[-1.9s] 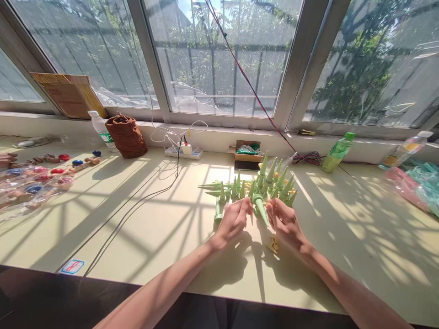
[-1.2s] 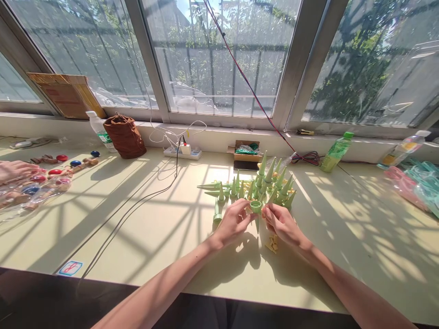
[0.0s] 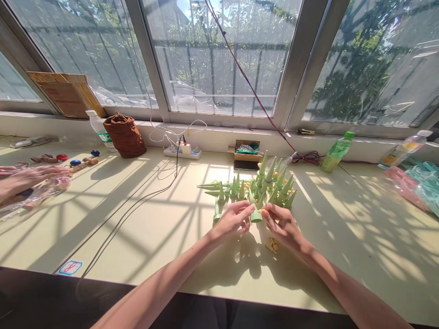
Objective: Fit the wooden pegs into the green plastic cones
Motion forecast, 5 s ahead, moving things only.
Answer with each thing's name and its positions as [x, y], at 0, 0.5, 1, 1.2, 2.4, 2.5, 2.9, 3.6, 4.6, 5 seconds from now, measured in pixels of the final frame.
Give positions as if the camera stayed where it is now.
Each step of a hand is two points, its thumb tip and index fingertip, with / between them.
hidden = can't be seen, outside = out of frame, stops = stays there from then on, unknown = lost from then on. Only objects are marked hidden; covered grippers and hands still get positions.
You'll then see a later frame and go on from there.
left hand: [256, 208]/[252, 217] [257, 215]/[260, 214] [254, 202]/[251, 220] [258, 205]/[252, 224] [253, 201]/[255, 221] [253, 201]/[257, 222] [257, 209]/[256, 222] [257, 218]/[265, 211] [262, 214]/[257, 217] [258, 216]/[259, 208]

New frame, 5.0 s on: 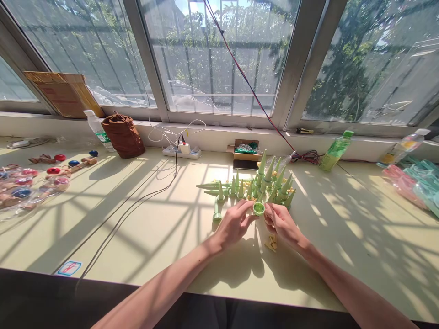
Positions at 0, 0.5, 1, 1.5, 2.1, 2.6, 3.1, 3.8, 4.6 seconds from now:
green plastic cone: [259, 208] [256, 202] [254, 208] [252, 215] [247, 222] [249, 220] [252, 214] stops
left hand: [257, 216]/[258, 208] [253, 210]/[253, 198] [254, 209]/[254, 203] [255, 208]/[251, 208] [254, 209]/[247, 216] [254, 208]/[247, 213] [258, 208]/[251, 208] [258, 207]/[250, 208] [255, 205]/[252, 203]
right hand: [264, 204]/[271, 218] [263, 204]/[268, 217] [260, 209]/[267, 220] [258, 212]/[267, 223] [257, 218]/[264, 227] [257, 216]/[267, 225] [257, 210]/[264, 222] [258, 210]/[266, 222] [256, 212]/[262, 223]

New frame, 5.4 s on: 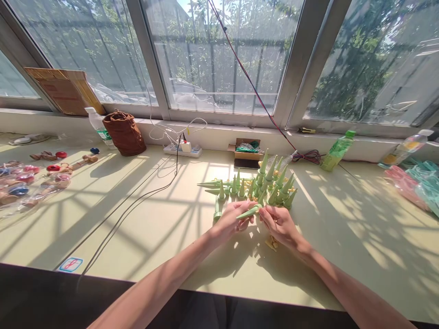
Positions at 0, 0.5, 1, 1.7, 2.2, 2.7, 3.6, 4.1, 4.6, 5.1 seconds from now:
left hand: [255, 202]/[260, 210] [254, 201]/[260, 210] [257, 203]/[261, 211] [260, 211]/[254, 212] [254, 215]/[251, 219] [257, 213]/[252, 213] [255, 213]/[249, 219] stops
right hand: [260, 210]/[265, 224] [263, 210]/[264, 226] [262, 209]/[263, 227] [261, 206]/[264, 225] [265, 204]/[278, 217] unknown

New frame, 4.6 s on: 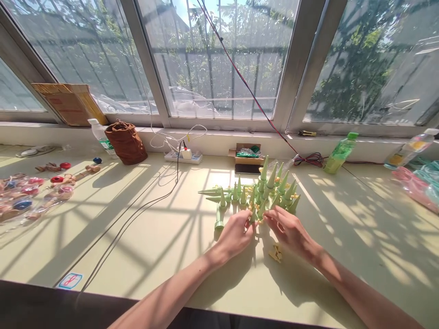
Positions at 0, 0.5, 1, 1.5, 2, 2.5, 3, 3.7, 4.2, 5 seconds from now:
green plastic cone: [252, 218] [252, 214] [252, 211] [249, 208] [253, 212] [252, 212] [253, 214] [254, 212] [253, 213] [256, 216]
left hand: [255, 222]/[251, 228] [256, 219]/[251, 227] [256, 217]/[253, 223] [255, 214]/[254, 217] [256, 217]/[252, 225] [256, 216]/[252, 224] [257, 219]/[259, 217] [261, 218]/[259, 216] [264, 219]/[261, 218] [262, 221]/[260, 222]
right hand: [268, 218]/[264, 221] [268, 220]/[264, 222] [269, 216]/[266, 218] [269, 215]/[268, 218] [265, 220]/[263, 219] [265, 219]/[264, 219] [265, 219]/[263, 220] [265, 221]/[263, 221] [266, 221]/[264, 221] [268, 219]/[273, 232]

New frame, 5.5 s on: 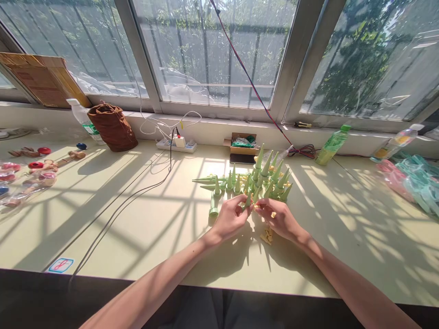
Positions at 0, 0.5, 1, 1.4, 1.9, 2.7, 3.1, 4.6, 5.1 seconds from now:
right hand: [258, 209]/[257, 210] [259, 207]/[258, 211] [258, 208]/[256, 210] [258, 209]/[255, 207] [258, 209]/[257, 213] [258, 208]/[258, 213] [258, 208]/[258, 212] [257, 210]/[257, 212] [259, 209]/[262, 217]

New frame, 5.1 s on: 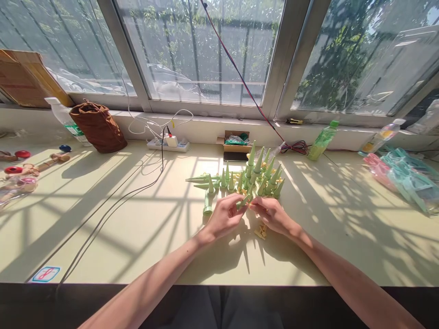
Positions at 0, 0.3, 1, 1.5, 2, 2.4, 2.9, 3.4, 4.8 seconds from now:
green plastic cone: [244, 201] [242, 202] [243, 199] [243, 203] [243, 201] [232, 187] [189, 177] [195, 183] [198, 186]
green plastic cone: [207, 206] [207, 206] [207, 206] [207, 206] [207, 206] [207, 206] [207, 206] [207, 206] [240, 200]
left hand: [246, 208]/[248, 204] [245, 207]/[247, 205] [247, 206]/[246, 204] [246, 210]/[250, 206] [247, 208]/[249, 206] [237, 193]/[235, 192] [195, 181]/[193, 181] [199, 188]/[197, 183] [243, 196]/[237, 202]
right hand: [252, 206]/[256, 214] [252, 205]/[254, 213] [251, 206]/[251, 207] [253, 206]/[254, 211] [255, 201]/[256, 207] [262, 196]/[258, 208] [258, 198]/[258, 211] [258, 199]/[258, 212] [267, 194]/[269, 206]

